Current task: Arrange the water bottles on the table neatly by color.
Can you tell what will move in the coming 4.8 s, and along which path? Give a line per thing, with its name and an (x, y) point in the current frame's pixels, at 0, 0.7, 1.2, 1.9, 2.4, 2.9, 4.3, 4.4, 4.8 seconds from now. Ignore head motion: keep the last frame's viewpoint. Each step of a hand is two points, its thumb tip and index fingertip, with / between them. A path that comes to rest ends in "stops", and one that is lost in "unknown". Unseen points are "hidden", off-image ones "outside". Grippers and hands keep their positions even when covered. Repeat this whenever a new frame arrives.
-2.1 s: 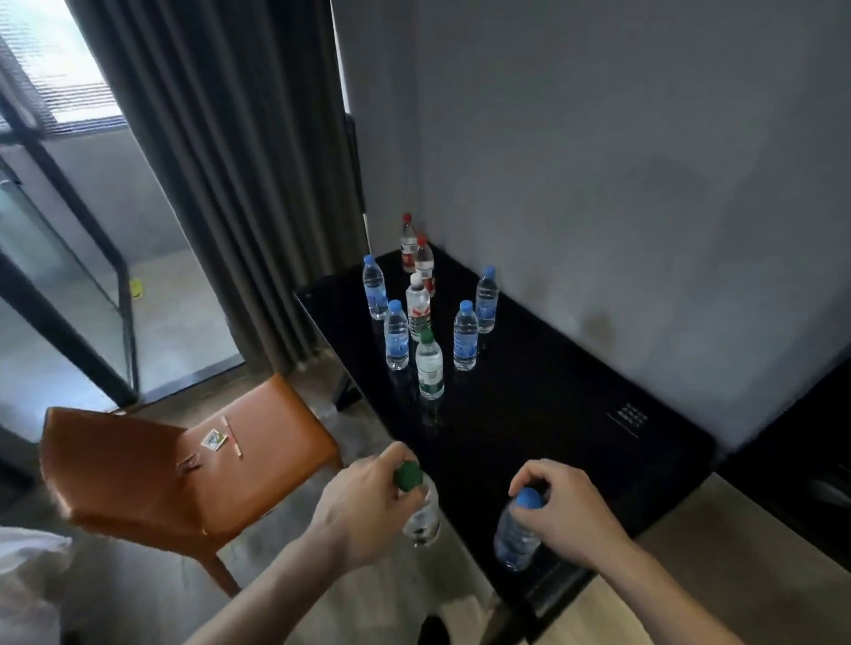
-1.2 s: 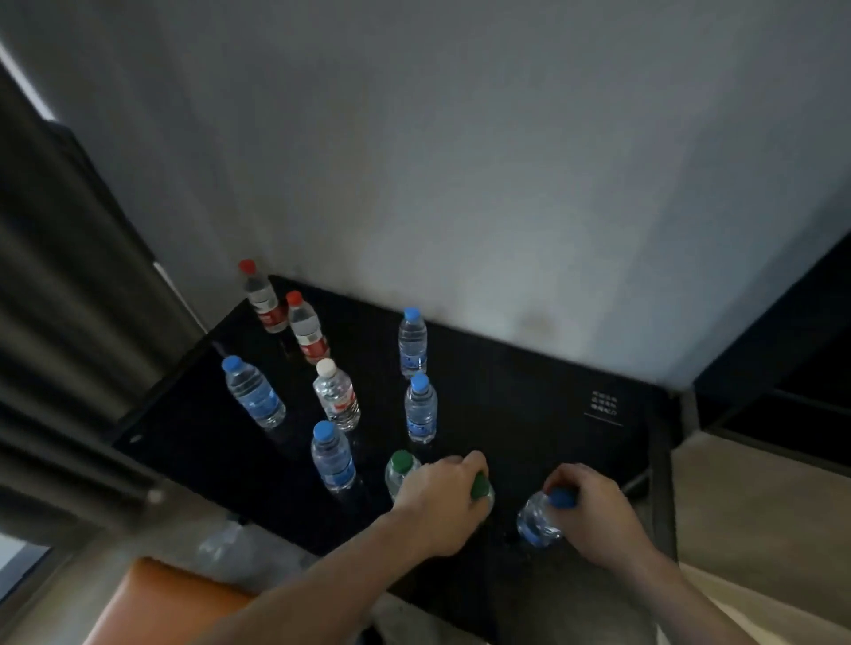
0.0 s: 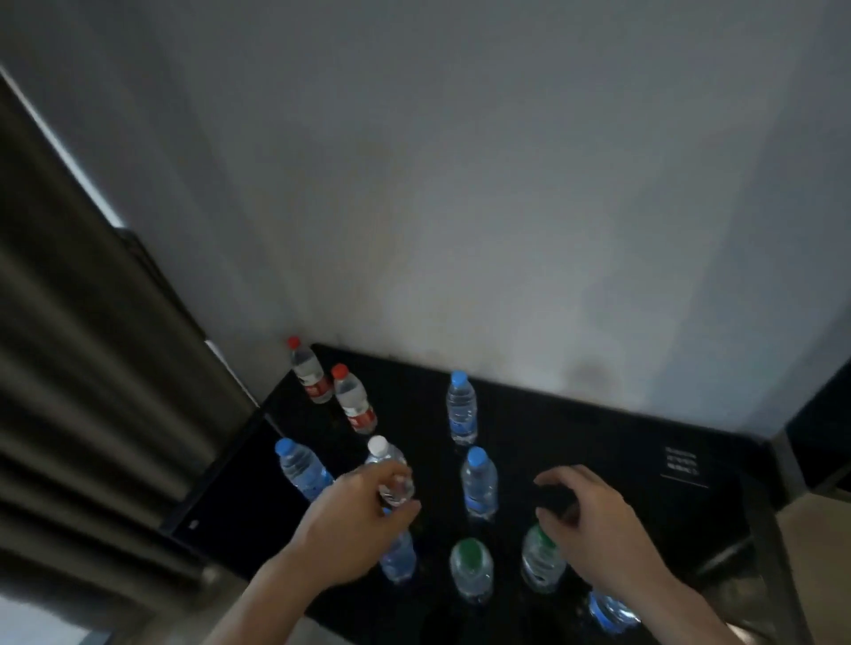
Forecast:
red-capped water bottle: (310, 371) (310, 371) (310, 371) (302, 368) (297, 364) (302, 327) (300, 318) (300, 316) (278, 304)
red-capped water bottle: (354, 399) (354, 399) (354, 399) (343, 400) (345, 396) (348, 395) (342, 393) (342, 393) (332, 386)
left hand: (413, 503)/(410, 472) (279, 422)/(283, 406) (268, 431)/(276, 414) (286, 339)/(286, 339) (293, 332)/(287, 331) (297, 303)/(297, 302) (312, 298)/(309, 298) (310, 298)/(310, 298) (305, 315)/(311, 303)
right hand: (527, 515)/(526, 489) (360, 436)/(363, 408) (347, 450)/(350, 429) (315, 381)/(331, 357) (322, 374)/(337, 360) (327, 375)/(343, 361) (327, 375)/(341, 360) (327, 376)/(341, 360) (315, 375)/(338, 354)

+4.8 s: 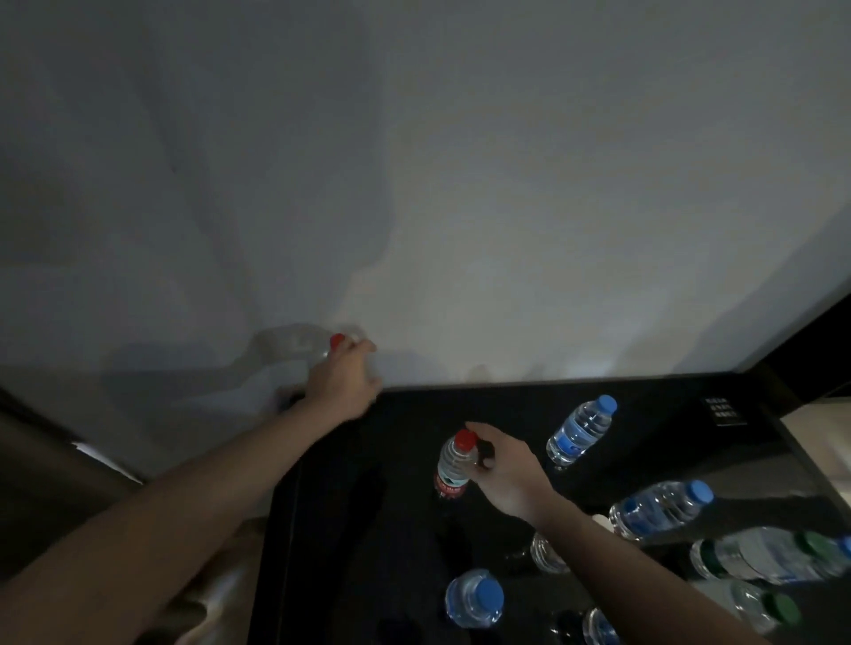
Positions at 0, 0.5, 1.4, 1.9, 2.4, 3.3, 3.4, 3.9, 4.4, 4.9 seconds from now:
red-capped water bottle: (455, 464) (462, 473) (391, 394) (380, 371) stops
blue-capped water bottle: (475, 598) (470, 603) (466, 479) (459, 475) (454, 475) (457, 472) (459, 472) (458, 466) (427, 381) (428, 377)
white-capped water bottle: (558, 548) (558, 548) (558, 548) (558, 548) (558, 548) (568, 531) (574, 530) (580, 528) (570, 512) (567, 495)
left hand: (375, 375)/(368, 352) (463, 472)/(475, 433) (400, 363)/(388, 357) (376, 341)/(370, 329) (397, 372)/(412, 359) (477, 448)/(462, 435) (479, 448)/(464, 436) (478, 436)/(461, 427) (442, 356)/(431, 346) (437, 347)/(424, 336)
right hand: (462, 464)/(466, 420) (484, 622)/(470, 605) (476, 459)/(465, 439) (465, 453)/(456, 432) (449, 466)/(462, 453) (585, 496)/(580, 497) (598, 507)/(580, 493) (591, 514)/(573, 494) (590, 497)/(581, 487) (589, 466)/(586, 458)

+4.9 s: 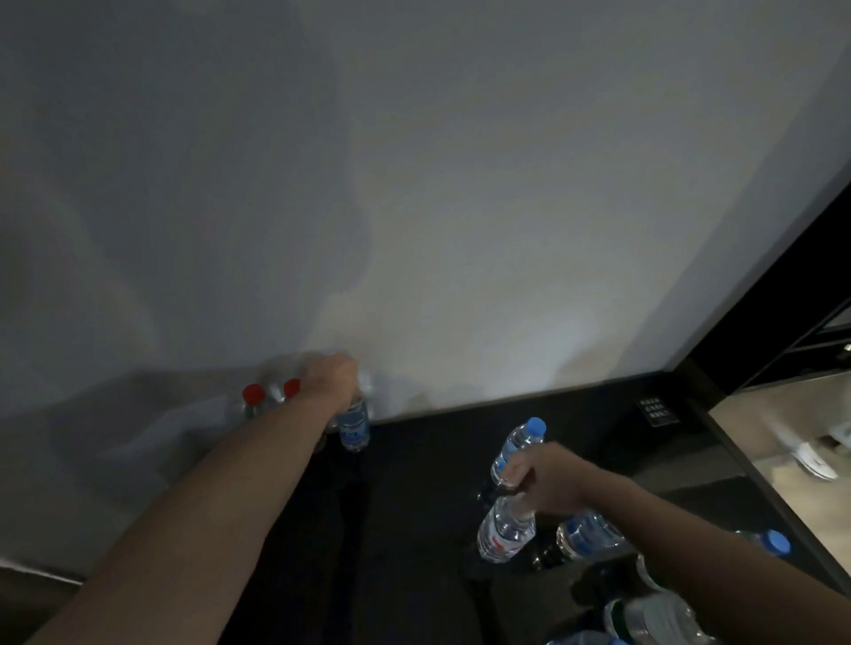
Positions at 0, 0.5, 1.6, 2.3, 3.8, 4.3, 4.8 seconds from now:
red-capped water bottle: (258, 406) (258, 406) (258, 406) (274, 423) (278, 423) (279, 425) (280, 418)
blue-capped water bottle: (352, 420) (347, 415) (339, 410) (338, 402) stops
blue-capped water bottle: (517, 450) (512, 450) (373, 405) stops
left hand: (357, 389)/(343, 377) (341, 383)/(331, 378) (341, 375)/(326, 372) (287, 359)/(285, 362) (283, 383)/(252, 377) (282, 386)/(259, 371) (280, 400)/(264, 390)
right hand: (517, 499)/(513, 490) (507, 423)/(520, 419) (365, 369)/(372, 365) (363, 376)/(369, 368) (379, 378)/(374, 365) stops

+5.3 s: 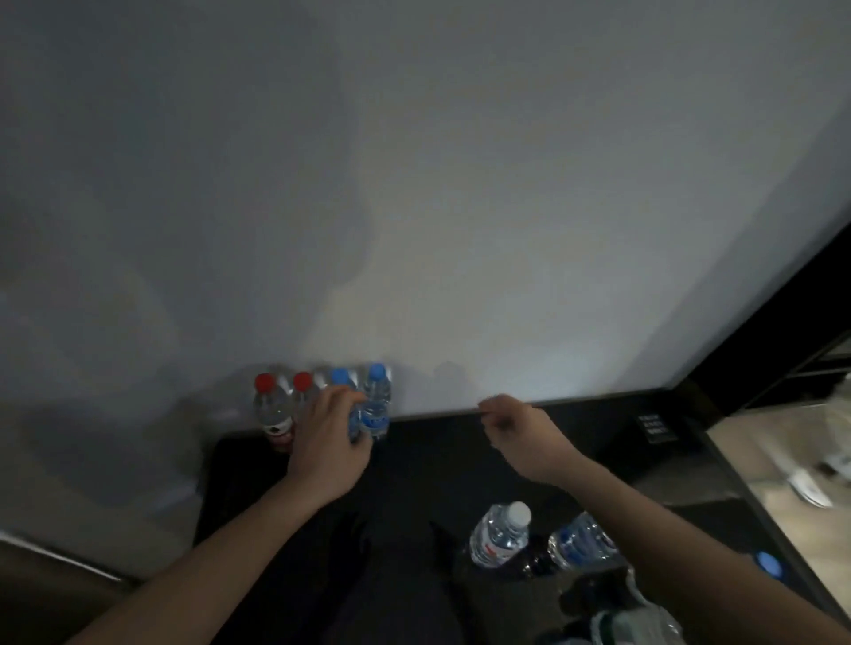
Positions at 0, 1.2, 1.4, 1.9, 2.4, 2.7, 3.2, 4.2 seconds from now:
white-capped water bottle: (500, 535) (479, 518) (458, 481) (425, 415) (405, 400) (403, 401) (402, 402) (389, 388)
blue-capped water bottle: (582, 541) (621, 525) (598, 489) (525, 417) (481, 394) (462, 390) (451, 386) (485, 390)
left hand: (365, 440)/(369, 406) (501, 475)/(478, 473) (491, 440)/(466, 437) (443, 374)/(429, 376) (426, 362)/(408, 357) (429, 359)/(410, 358) (422, 361)/(412, 359) (624, 644)/(586, 606)
right hand: (496, 433)/(485, 411) (603, 494)/(599, 481) (588, 468)/(590, 458) (518, 397)/(518, 390) (478, 376)/(473, 367) (460, 372)/(452, 362) (447, 364)/(438, 355) (684, 620)/(651, 579)

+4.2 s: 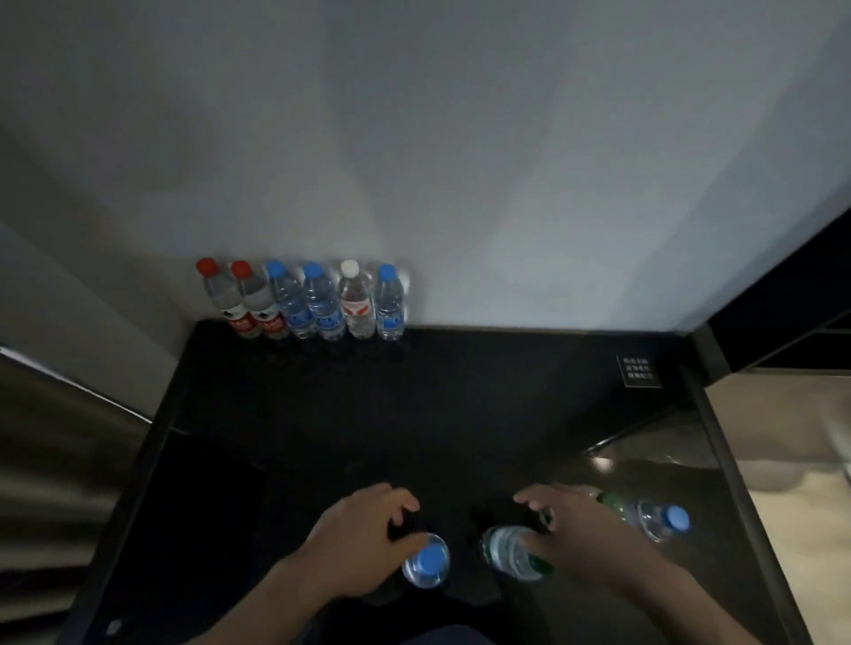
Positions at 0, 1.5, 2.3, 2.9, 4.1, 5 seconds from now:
blue-capped water bottle: (427, 560) (419, 367) (419, 310) (421, 307) (423, 313) (415, 302)
green-capped water bottle: (515, 552) (513, 411) (484, 331) (458, 307) (451, 305) (457, 300)
left hand: (432, 542)/(424, 506) (430, 324)/(403, 333) (415, 273)/(418, 262) (424, 274)/(417, 269) (432, 275)/(419, 270) (500, 436)/(506, 400)
right hand: (518, 539)/(510, 499) (514, 400)/(507, 392) (494, 307)/(481, 307) (471, 276)/(455, 267) (465, 280)/(448, 258) (599, 436)/(584, 402)

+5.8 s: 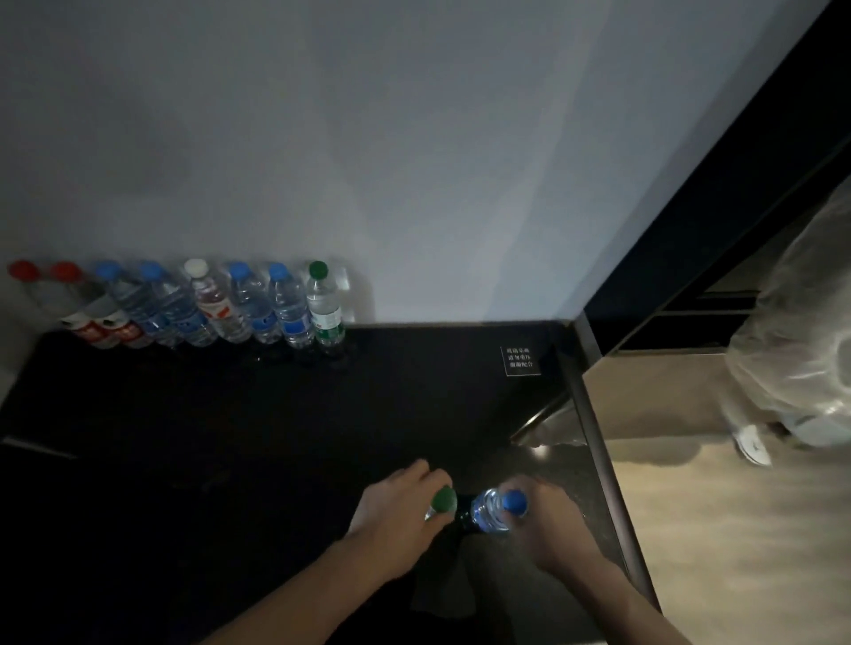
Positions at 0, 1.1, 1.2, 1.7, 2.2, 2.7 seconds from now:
green-capped water bottle: (440, 503) (385, 402) (384, 381) (365, 319) (354, 303) (353, 296)
blue-capped water bottle: (496, 509) (480, 420) (472, 404) (437, 339) (403, 315) (392, 308)
left hand: (458, 513)/(457, 483) (391, 371)/(380, 360) (387, 350)/(379, 341) (351, 297)/(359, 295) (343, 282)/(346, 276) (342, 282)/(347, 273)
right hand: (502, 513)/(497, 498) (487, 401)/(468, 397) (484, 385)/(461, 383) (450, 330)/(427, 328) (422, 312)/(398, 315) (396, 299)/(389, 294)

